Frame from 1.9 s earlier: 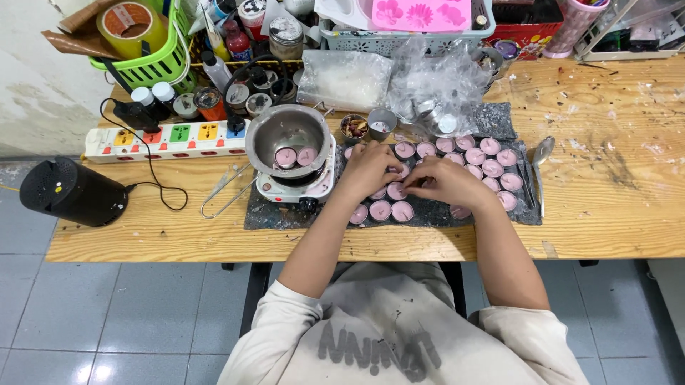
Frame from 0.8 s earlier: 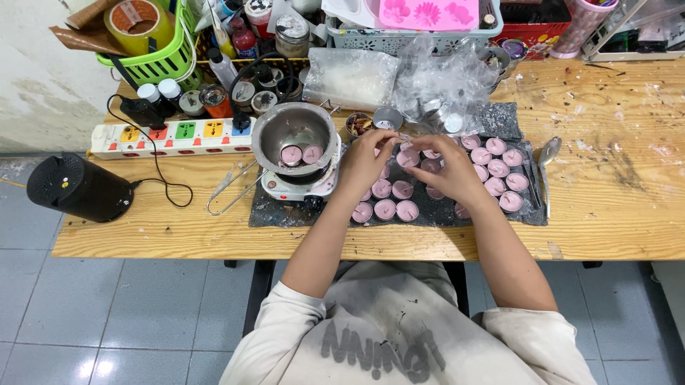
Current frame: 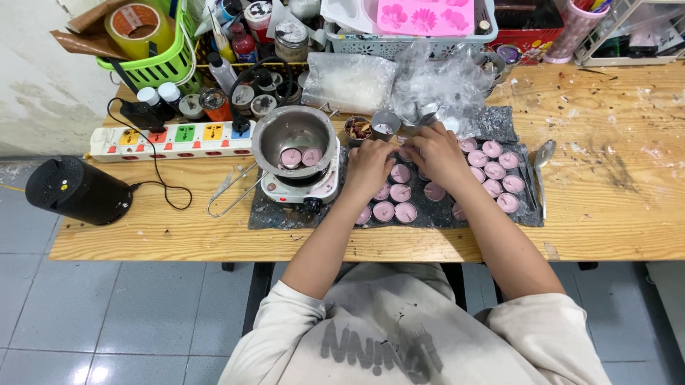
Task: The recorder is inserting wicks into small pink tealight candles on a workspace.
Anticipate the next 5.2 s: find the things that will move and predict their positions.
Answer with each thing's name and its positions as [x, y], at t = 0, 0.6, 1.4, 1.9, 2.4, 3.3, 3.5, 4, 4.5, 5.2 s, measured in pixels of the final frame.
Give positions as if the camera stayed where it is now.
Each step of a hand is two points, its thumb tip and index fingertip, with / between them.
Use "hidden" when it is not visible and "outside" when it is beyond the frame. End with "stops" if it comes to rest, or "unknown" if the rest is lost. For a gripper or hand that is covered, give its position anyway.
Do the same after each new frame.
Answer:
pink tealight candle: [428, 168] [428, 168] [428, 168] [428, 168] [429, 168] [409, 158] [407, 158] [408, 158] [409, 156] [415, 148]
left hand: [394, 162]/[397, 149] [397, 156]/[401, 130] [409, 156]/[404, 121] [409, 162]/[397, 135] [402, 159]/[397, 138] [408, 154]/[403, 147] [403, 152]/[399, 148] [402, 153]/[399, 150] [390, 115]/[388, 116] [392, 130]/[390, 128]
right hand: [409, 153]/[408, 142] [413, 146]/[414, 138] [414, 145]/[413, 138] [449, 125]/[449, 123] [422, 178]/[440, 162] [408, 170]/[409, 144] [406, 171]/[409, 147] [406, 172]/[410, 151] [407, 171]/[414, 151] [413, 162]/[419, 140]

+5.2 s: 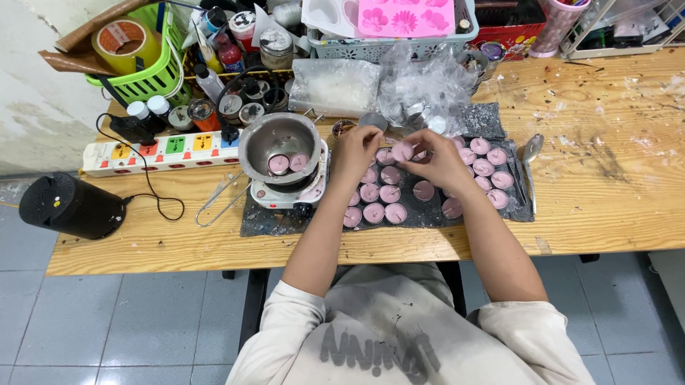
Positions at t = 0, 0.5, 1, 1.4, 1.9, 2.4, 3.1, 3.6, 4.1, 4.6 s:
pink tealight candle: [385, 156] [386, 156] [384, 141] [388, 147] [400, 150] [407, 151] [405, 146] [400, 140] stops
pink tealight candle: [402, 151] [413, 142] [423, 132] [409, 165] [409, 172] stops
left hand: [380, 134]/[378, 132] [384, 152]/[386, 139] [384, 139]/[386, 134] [388, 146]/[390, 140] [400, 147]/[399, 141] [407, 150]/[406, 145] [411, 163]/[406, 132] [408, 156]/[397, 120] stops
right hand: [401, 165]/[406, 143] [412, 156]/[418, 134] [420, 145]/[430, 122] [413, 180]/[416, 157] [411, 150]/[407, 144] [415, 142]/[411, 138] [414, 141]/[411, 134] [414, 148]/[402, 135] stops

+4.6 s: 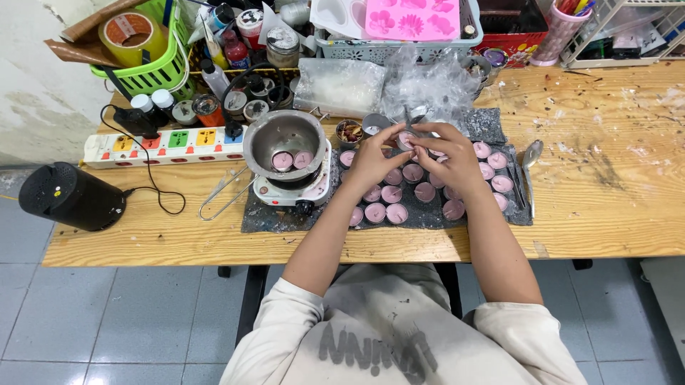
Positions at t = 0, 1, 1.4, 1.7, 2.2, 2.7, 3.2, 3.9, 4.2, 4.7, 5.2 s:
pink tealight candle: [406, 140] [409, 143] [405, 151] [395, 150] [394, 149] hidden hidden hidden [391, 159] stops
pink tealight candle: [412, 172] [412, 172] [412, 172] [412, 172] [412, 172] [412, 172] [409, 153] [409, 150] [416, 146] [418, 174] [417, 174]
left hand: [412, 155]/[405, 123] [407, 161]/[409, 121] [408, 168]/[407, 138] [396, 167]/[389, 136] [395, 163]/[394, 135] [397, 157]/[401, 137] [398, 140]/[399, 137] [396, 141]/[394, 138] [383, 122]/[385, 113] [393, 150]/[395, 140] [400, 160]/[407, 151]
right hand: [417, 150]/[409, 136] [413, 159]/[419, 151] [423, 134]/[428, 129] [388, 124]/[386, 119] [411, 122]/[408, 117] [419, 184]/[421, 161] [415, 167]/[413, 140] [408, 164]/[407, 141] [416, 161]/[415, 138] [418, 188]/[413, 160] [419, 164]/[427, 148]

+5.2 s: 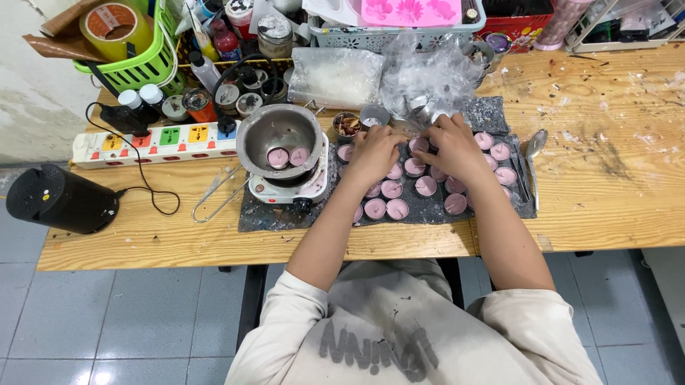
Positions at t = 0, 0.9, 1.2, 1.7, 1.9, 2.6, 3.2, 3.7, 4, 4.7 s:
pink tealight candle: [418, 145] [415, 131] [428, 122] stops
left hand: [396, 152]/[403, 142] [387, 124]/[391, 118] [394, 133]/[394, 126] [400, 158]/[398, 141] [398, 151]/[394, 140] [401, 138]/[397, 135] [399, 144]/[396, 140] [397, 144]/[394, 132] [391, 128]/[387, 125] [375, 118]/[380, 115]
right hand: [416, 156]/[424, 139] [413, 145]/[413, 120] [425, 136]/[427, 113] stops

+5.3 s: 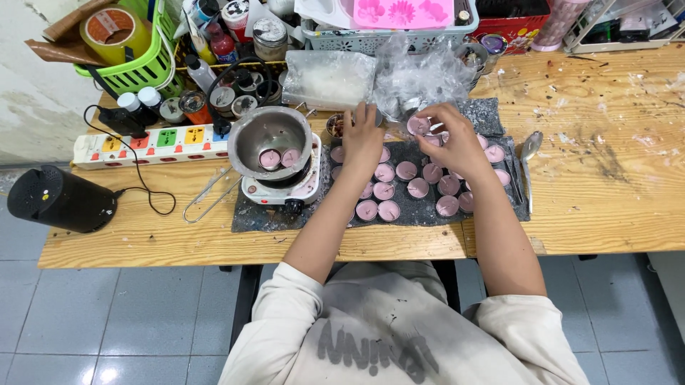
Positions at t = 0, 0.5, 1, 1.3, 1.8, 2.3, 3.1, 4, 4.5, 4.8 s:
pink tealight candle: [418, 125] [419, 126] [418, 127] [417, 127] [418, 128] [415, 131] [400, 143] stops
left hand: [374, 140]/[371, 142] [373, 137]/[376, 132] [369, 119]/[371, 114] [372, 117]/[372, 115] [380, 133]/[376, 106] [379, 133]/[370, 98] [397, 137]/[393, 135] [392, 144]/[392, 140] [388, 131]/[385, 131] [375, 117]/[368, 119]
right hand: [419, 139]/[419, 116] [419, 139]/[420, 118] [418, 139]/[419, 119] [418, 139]/[418, 118] [418, 140]/[419, 119] [415, 143]/[415, 122] [406, 156]/[405, 131] stops

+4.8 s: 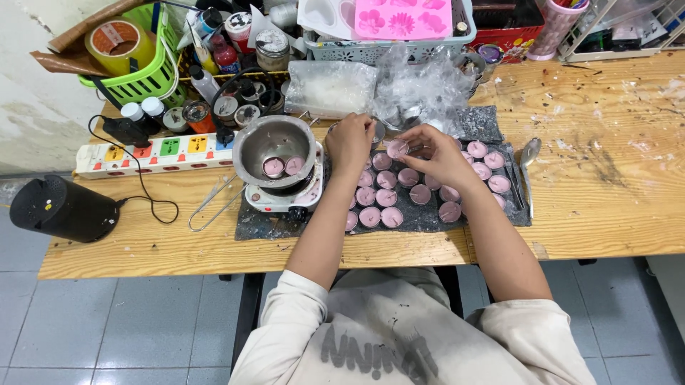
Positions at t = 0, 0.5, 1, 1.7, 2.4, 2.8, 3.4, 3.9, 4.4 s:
left hand: [374, 124]/[367, 126] [378, 125]/[374, 124] [394, 134]/[392, 129] [394, 136]/[395, 129] [393, 145]/[389, 143] [393, 140]/[390, 137] [371, 127]/[373, 121] [375, 125]/[373, 120] [395, 140]/[389, 139]

